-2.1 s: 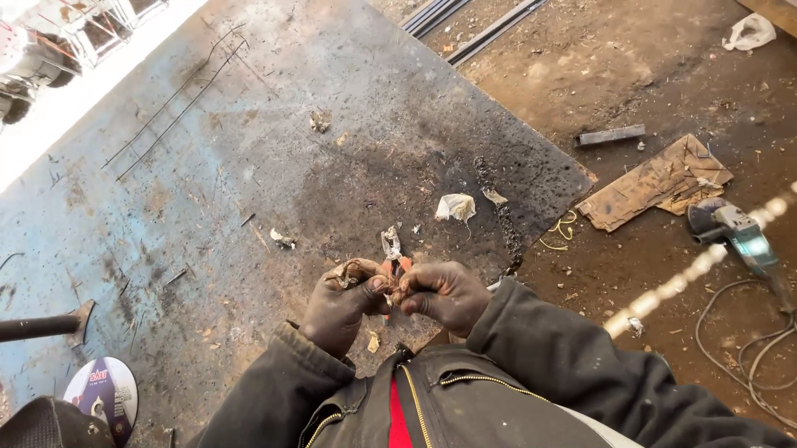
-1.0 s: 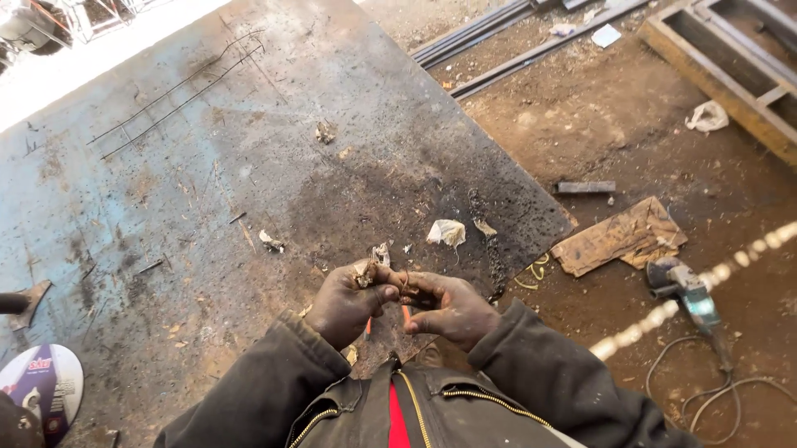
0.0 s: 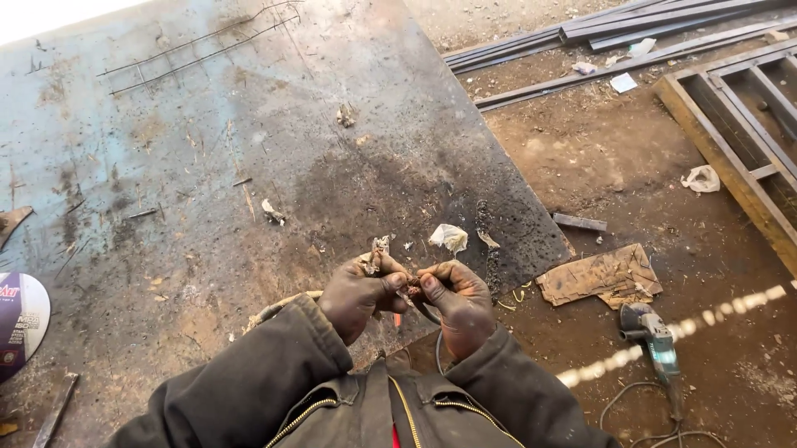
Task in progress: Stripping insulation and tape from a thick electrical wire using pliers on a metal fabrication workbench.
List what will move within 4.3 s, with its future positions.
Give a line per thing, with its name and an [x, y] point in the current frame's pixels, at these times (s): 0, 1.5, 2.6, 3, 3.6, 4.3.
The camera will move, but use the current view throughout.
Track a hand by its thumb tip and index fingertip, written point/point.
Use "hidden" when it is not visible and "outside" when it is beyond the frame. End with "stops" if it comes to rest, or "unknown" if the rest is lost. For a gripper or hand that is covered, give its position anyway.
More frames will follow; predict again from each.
thick gray electrical cable with taped splice: [423, 311] [435, 338] [344, 319] [327, 326] [349, 338] [373, 334]
left hand: [408, 276]/[405, 277] [404, 318]/[399, 324] [340, 264]/[341, 247] [312, 265]/[323, 256] [343, 282]/[341, 290] [358, 253]/[358, 266]
right hand: [423, 275]/[421, 279] [410, 313]/[404, 300] [332, 255]/[335, 252] [328, 251]/[333, 247] [369, 261]/[372, 260] [401, 264]/[433, 234]

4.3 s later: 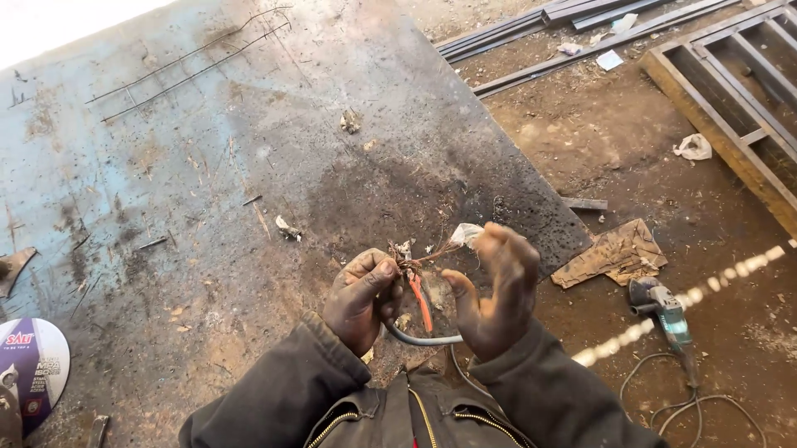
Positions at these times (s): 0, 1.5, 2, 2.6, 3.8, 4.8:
orange-handled pliers: [415, 284] [403, 271] [497, 271] [441, 254] [412, 257] [420, 251]
thick gray electrical cable with taped splice: [417, 341] [402, 337] [408, 336] [403, 345] [399, 350] [390, 336]
left hand: [391, 261]/[392, 274] [393, 284]/[385, 283] [344, 257]/[345, 269] [365, 254]/[363, 268] [356, 259]/[358, 273] [367, 269]/[373, 281]
right hand: [441, 269]/[473, 236] [405, 298]/[424, 291] [478, 290]/[486, 295] [444, 295]/[435, 270] [404, 275]/[418, 248] [413, 273]/[404, 295]

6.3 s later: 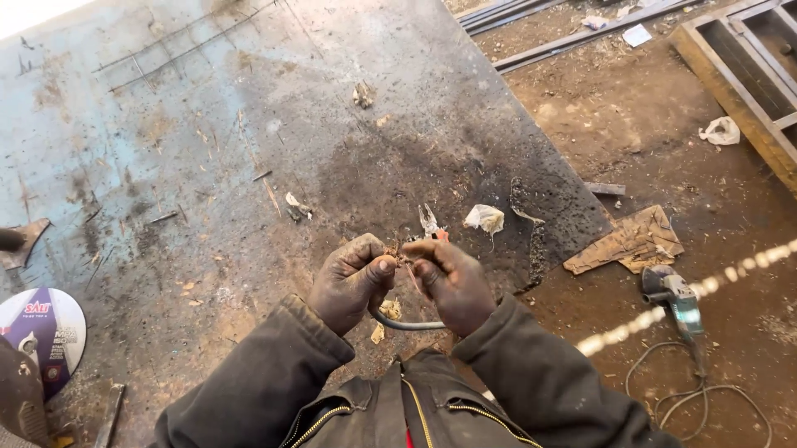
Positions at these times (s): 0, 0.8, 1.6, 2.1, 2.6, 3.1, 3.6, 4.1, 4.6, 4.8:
left hand: [392, 255]/[388, 278] [387, 256]/[382, 273] [395, 277]/[388, 286] [393, 270]/[385, 286] [393, 265]/[389, 283] [396, 286]/[389, 298] [398, 280]/[392, 296] [389, 284]/[391, 295] [401, 286]/[395, 301] [397, 301]/[402, 302]
right hand: [412, 260]/[401, 260] [401, 266]/[409, 250] [416, 262]/[412, 278] [403, 270]/[401, 268] [410, 274]/[412, 255] [415, 279]/[417, 289] [404, 282]/[404, 279] [414, 306]/[404, 306] [421, 287]/[418, 299] [420, 295]/[420, 308]

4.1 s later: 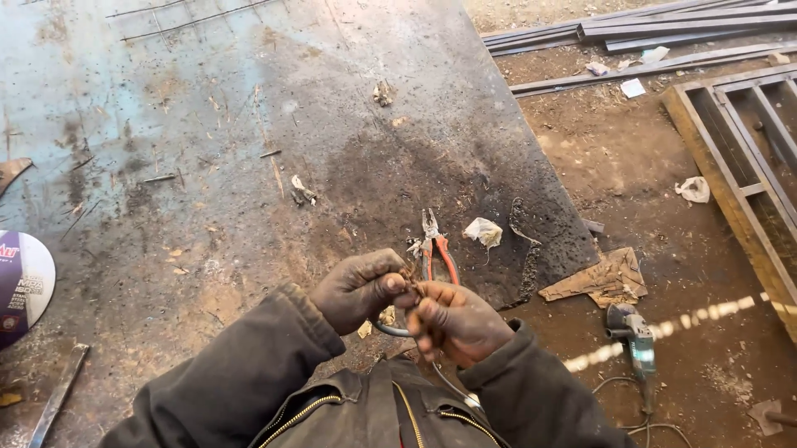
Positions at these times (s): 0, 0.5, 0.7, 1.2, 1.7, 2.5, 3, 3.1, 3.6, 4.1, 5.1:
thick gray electrical cable with taped splice: [396, 331] [406, 339] [402, 328] [349, 245] [364, 288] [359, 351] [371, 335] [382, 339] [399, 352] [430, 343] [402, 353]
left hand: [403, 279]/[400, 291] [412, 283]/[402, 298] [409, 297]/[410, 300] [179, 77]/[248, 78] [325, 140]/[353, 154] [355, 260]/[335, 223] [358, 244]/[363, 215] [350, 219]/[362, 217] [388, 214]/[392, 222] [413, 244]/[407, 254] [379, 233]/[382, 240]
right hand: [418, 306]/[406, 305] [427, 288]/[421, 299] [425, 296]/[422, 309] [362, 309]/[348, 315] [353, 318]/[371, 310] [369, 231]/[370, 225] [374, 219]/[373, 220] [373, 220]/[374, 221] [408, 220]/[408, 212] [422, 244]/[421, 236] [415, 265]/[442, 249]

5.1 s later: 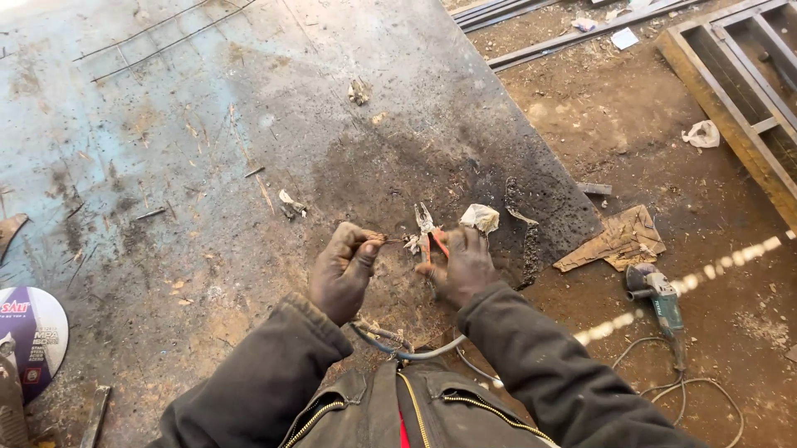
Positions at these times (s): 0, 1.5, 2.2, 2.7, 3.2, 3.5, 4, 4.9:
orange-handled pliers: [431, 239] [482, 336] [460, 316] [432, 299] [428, 306] [449, 276] [445, 314] [443, 315]
thick gray electrical cable with taped splice: [413, 356] [426, 342] [411, 356] [394, 348] [397, 352] [412, 360] [402, 355] [406, 356]
left hand: [373, 240]/[378, 246] [422, 288]/[416, 280] [372, 224]/[366, 249] [381, 236]/[375, 260] [386, 241]/[381, 267] [391, 244]/[385, 274] [376, 242]/[382, 269] [396, 255]/[397, 273]
right hand: [417, 264]/[443, 243] [492, 360]/[474, 368] [470, 359]/[438, 336] [455, 324]/[421, 331] [450, 328]/[434, 332] [472, 292]/[465, 285] [462, 356]/[421, 343] [461, 333]/[444, 342]

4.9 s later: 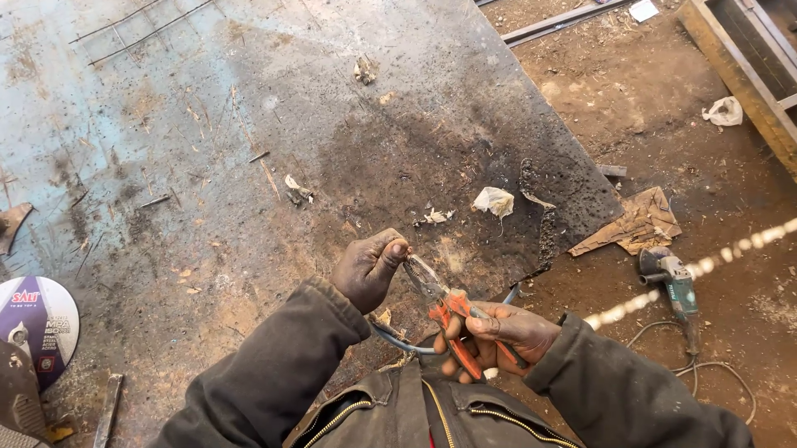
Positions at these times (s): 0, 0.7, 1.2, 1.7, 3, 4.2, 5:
orange-handled pliers: [453, 310] [470, 297] [449, 304] [462, 287] [454, 323] [440, 319] [452, 305]
thick gray electrical cable with taped splice: [413, 348] [418, 360] [404, 350] [422, 358] [411, 358] [398, 359] [409, 355]
left hand: [402, 244]/[404, 262] [388, 228]/[385, 261] [387, 236]/[396, 262] [407, 241]/[402, 280] [405, 265]/[403, 280] [372, 243]/[385, 267] [407, 252]/[401, 269]
right hand: [471, 324]/[453, 333] [480, 332]/[454, 318] [471, 325]/[438, 329] [472, 304]/[488, 302] [467, 335]/[460, 345] [466, 341]/[429, 343] [439, 330]/[453, 333]

